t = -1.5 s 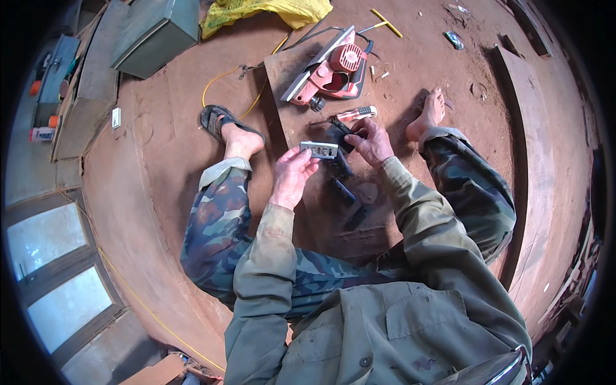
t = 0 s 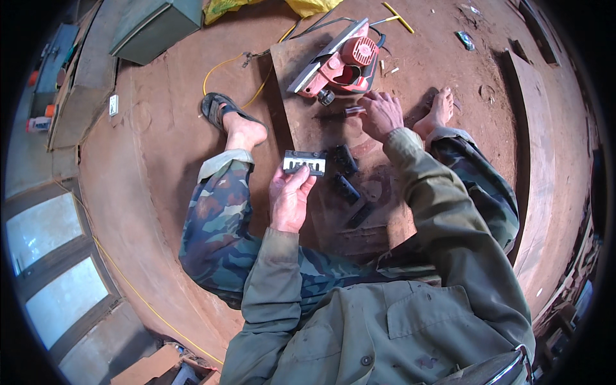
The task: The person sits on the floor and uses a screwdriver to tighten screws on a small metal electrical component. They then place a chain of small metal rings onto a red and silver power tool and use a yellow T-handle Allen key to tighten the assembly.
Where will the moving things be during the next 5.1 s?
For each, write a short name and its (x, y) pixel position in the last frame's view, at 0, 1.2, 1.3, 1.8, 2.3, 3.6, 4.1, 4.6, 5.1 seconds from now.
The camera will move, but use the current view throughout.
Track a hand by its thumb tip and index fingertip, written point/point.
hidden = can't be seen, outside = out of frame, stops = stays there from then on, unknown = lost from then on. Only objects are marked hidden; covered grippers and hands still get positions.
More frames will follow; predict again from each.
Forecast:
stars-and-stripes screwdriver: (353, 111) (327, 276) (319, 276) (308, 287) (309, 285) (312, 286) (314, 288) (300, 299) (290, 298)
slotted silver planer blade: (304, 166) (266, 233) (262, 238) (258, 257) (262, 257) (265, 256) (269, 257) (269, 263) (264, 264)
black blade-setting gauge block: (305, 158) (263, 225) (258, 230) (255, 251) (259, 251) (261, 250) (264, 250) (264, 256) (259, 258)
left hand: (305, 169)/(297, 156) (266, 239)/(259, 224) (262, 244)/(256, 229) (262, 263)/(256, 253) (266, 263)/(259, 251) (267, 262)/(262, 251) (273, 262)/(266, 249) (274, 267)/(266, 254) (270, 269)/(262, 256)
right hand: (364, 116)/(360, 106) (349, 286)/(328, 255) (341, 285)/(321, 257) (332, 295)/(311, 273) (331, 291)/(312, 272) (333, 297)/(317, 272) (337, 291)/(323, 270) (318, 309)/(311, 285) (319, 310)/(300, 281)

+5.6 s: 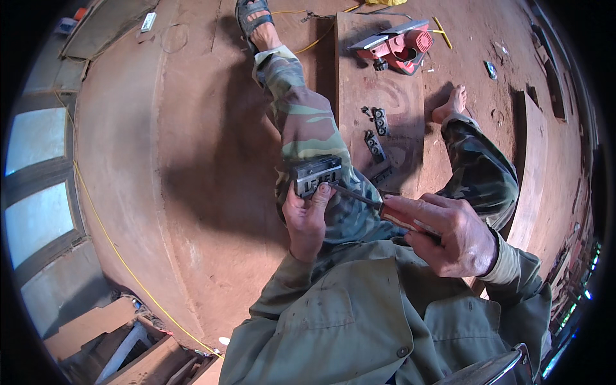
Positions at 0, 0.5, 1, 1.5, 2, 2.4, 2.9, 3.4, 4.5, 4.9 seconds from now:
stars-and-stripes screwdriver: (385, 209) (375, 209) (383, 209) (373, 209) (371, 197) (398, 164) (348, 168) (343, 170) (350, 181) (349, 186)
slotted silver planer blade: (318, 179) (320, 175) (328, 176) (327, 178) (328, 176) (321, 173) (319, 166) (316, 160) stops
black blade-setting gauge block: (317, 169) (320, 166) (326, 167) (324, 169) (325, 168) (321, 163) (322, 156) (318, 152) (323, 151) (324, 153)
left hand: (325, 185)/(321, 171) (327, 183)/(323, 168) (334, 183)/(330, 169) (333, 183)/(329, 171) (336, 181)/(331, 172) (324, 177)/(324, 165) (321, 173)/(328, 160) (319, 173)/(322, 164) (318, 166)/(321, 160) (319, 165)/(322, 162)
right hand: (417, 235)/(391, 201) (398, 230)/(377, 205) (406, 218)/(381, 202) (389, 214)/(366, 203) (395, 218)/(364, 196) (407, 172)/(408, 154) (338, 184)/(336, 143) (338, 178)/(334, 140) (351, 183)/(348, 146) (347, 188)/(348, 149)

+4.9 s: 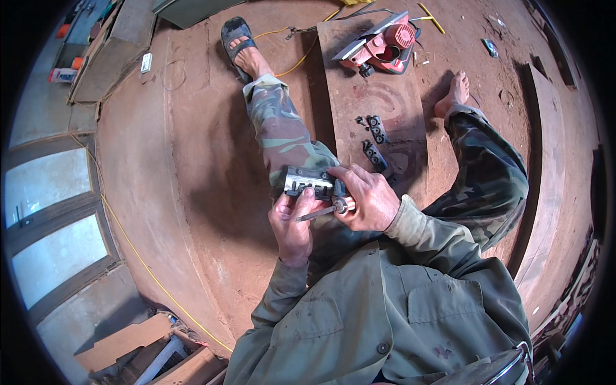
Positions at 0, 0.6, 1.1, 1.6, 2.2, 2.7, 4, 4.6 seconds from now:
stars-and-stripes screwdriver: (339, 206) (329, 166) (306, 176) (296, 186) (335, 185) (330, 197) (373, 190) (368, 192)
left hand: (306, 191)/(311, 186) (329, 188)/(327, 185) (334, 189)/(327, 179) (334, 191)/(325, 183) (306, 186)/(312, 177) (307, 185)/(312, 178) (308, 187)/(315, 185) (310, 186)/(316, 184)
right hand: (338, 207)/(333, 170) (338, 175)/(325, 152) (322, 184)/(328, 169) (322, 192)/(324, 177) (339, 194)/(327, 164) (342, 198)/(330, 164) (402, 204)/(378, 185) (398, 204)/(374, 183)

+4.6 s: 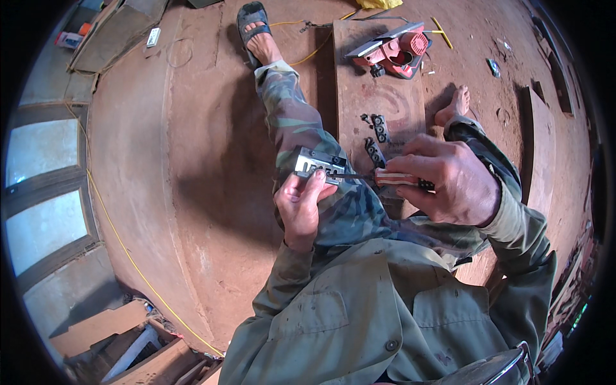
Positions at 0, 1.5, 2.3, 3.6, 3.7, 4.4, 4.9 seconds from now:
stars-and-stripes screwdriver: (383, 178) (373, 161) (380, 172) (356, 170) (356, 166) (355, 169) (362, 177)
slotted silver planer blade: (319, 168) (319, 177) (323, 170) (327, 170) (327, 169) (327, 172) (338, 170)
left hand: (318, 172)/(323, 171) (319, 180)/(321, 173) (321, 175)/(324, 170) (326, 174)/(328, 172) (326, 175)/(328, 171) (330, 176)/(331, 173) (337, 181)/(337, 181)
right hand: (410, 193)/(391, 169) (370, 176)/(388, 149) (403, 187)/(402, 158) (377, 185)/(383, 130) (377, 184)/(382, 132) (391, 183)/(384, 154) (406, 195)/(367, 173)

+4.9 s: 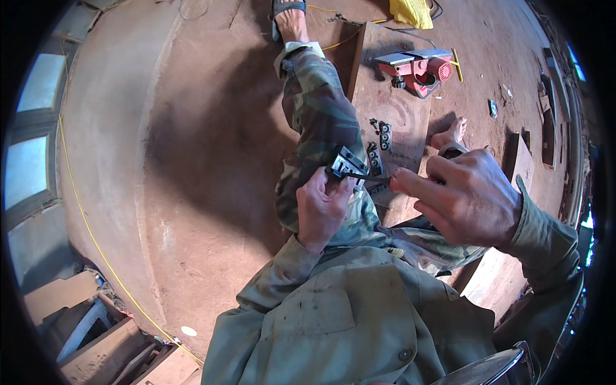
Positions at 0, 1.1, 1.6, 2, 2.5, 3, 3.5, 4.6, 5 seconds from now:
stars-and-stripes screwdriver: (397, 182) (420, 205) (408, 198) (405, 197) (404, 195) (392, 200) (392, 208) (423, 180) (454, 180)
slotted silver planer blade: (350, 167) (352, 173) (358, 171) (354, 172) (355, 170) (347, 169) (338, 174) (429, 180) (420, 128)
black blade-setting gauge block: (343, 163) (337, 157) (339, 156) (340, 157) (343, 157) (343, 164) (336, 169) (401, 179) (441, 165)
left hand: (348, 178)/(347, 178) (333, 169)/(337, 168) (335, 169)/(339, 167) (335, 169)/(339, 169) (339, 168)/(342, 169) (343, 178)/(343, 174) (336, 186)/(335, 182) (391, 180)/(388, 180) (397, 124)/(394, 123)
right hand: (431, 207)/(406, 180) (439, 224)/(424, 206) (426, 218)/(412, 199) (424, 216)/(411, 196) (431, 223)/(414, 198) (419, 230)/(401, 205) (414, 237)/(395, 206) (410, 191)/(407, 186) (445, 175)/(441, 173)

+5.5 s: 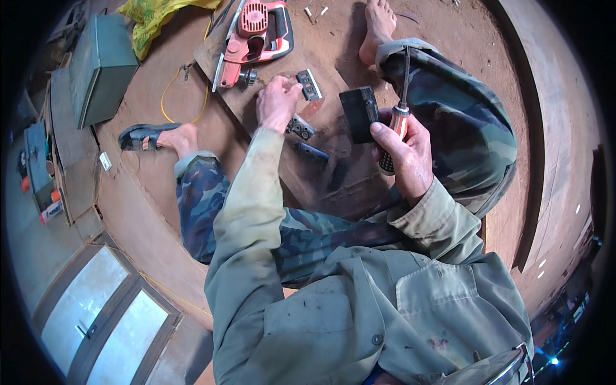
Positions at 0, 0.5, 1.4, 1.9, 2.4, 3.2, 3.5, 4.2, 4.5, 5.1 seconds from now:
stars-and-stripes screwdriver: (400, 114) (393, 113) (359, 143) (354, 151) (341, 166) (329, 182) (297, 198) (294, 276) (289, 279) (289, 276)
black blade-setting gauge block: (360, 115) (354, 117) (327, 161) (323, 172) (312, 189) (297, 197) (272, 215) (246, 245) (248, 242) (246, 236)
slotted silver planer blade: (338, 176) (339, 171) (315, 194) (313, 198) (304, 214) (284, 223) (257, 247) (238, 270) (240, 267) (238, 263)
left hand: (297, 89)/(286, 85) (340, 174)/(329, 168) (309, 187)/(315, 182) (319, 206)/(315, 189) (298, 209)/(285, 177) (281, 211)/(280, 188) (268, 232)/(270, 216) (254, 257)/(249, 247) (257, 255)/(251, 244) (255, 250)/(248, 240)
right hand: (373, 124)/(375, 118) (366, 126)/(367, 120) (340, 160)/(332, 158) (335, 168)/(325, 165) (325, 192)/(316, 182) (315, 221)/(297, 185) (295, 236)/(268, 206) (315, 284)/(283, 265) (303, 288)/(282, 268) (298, 287)/(286, 265)

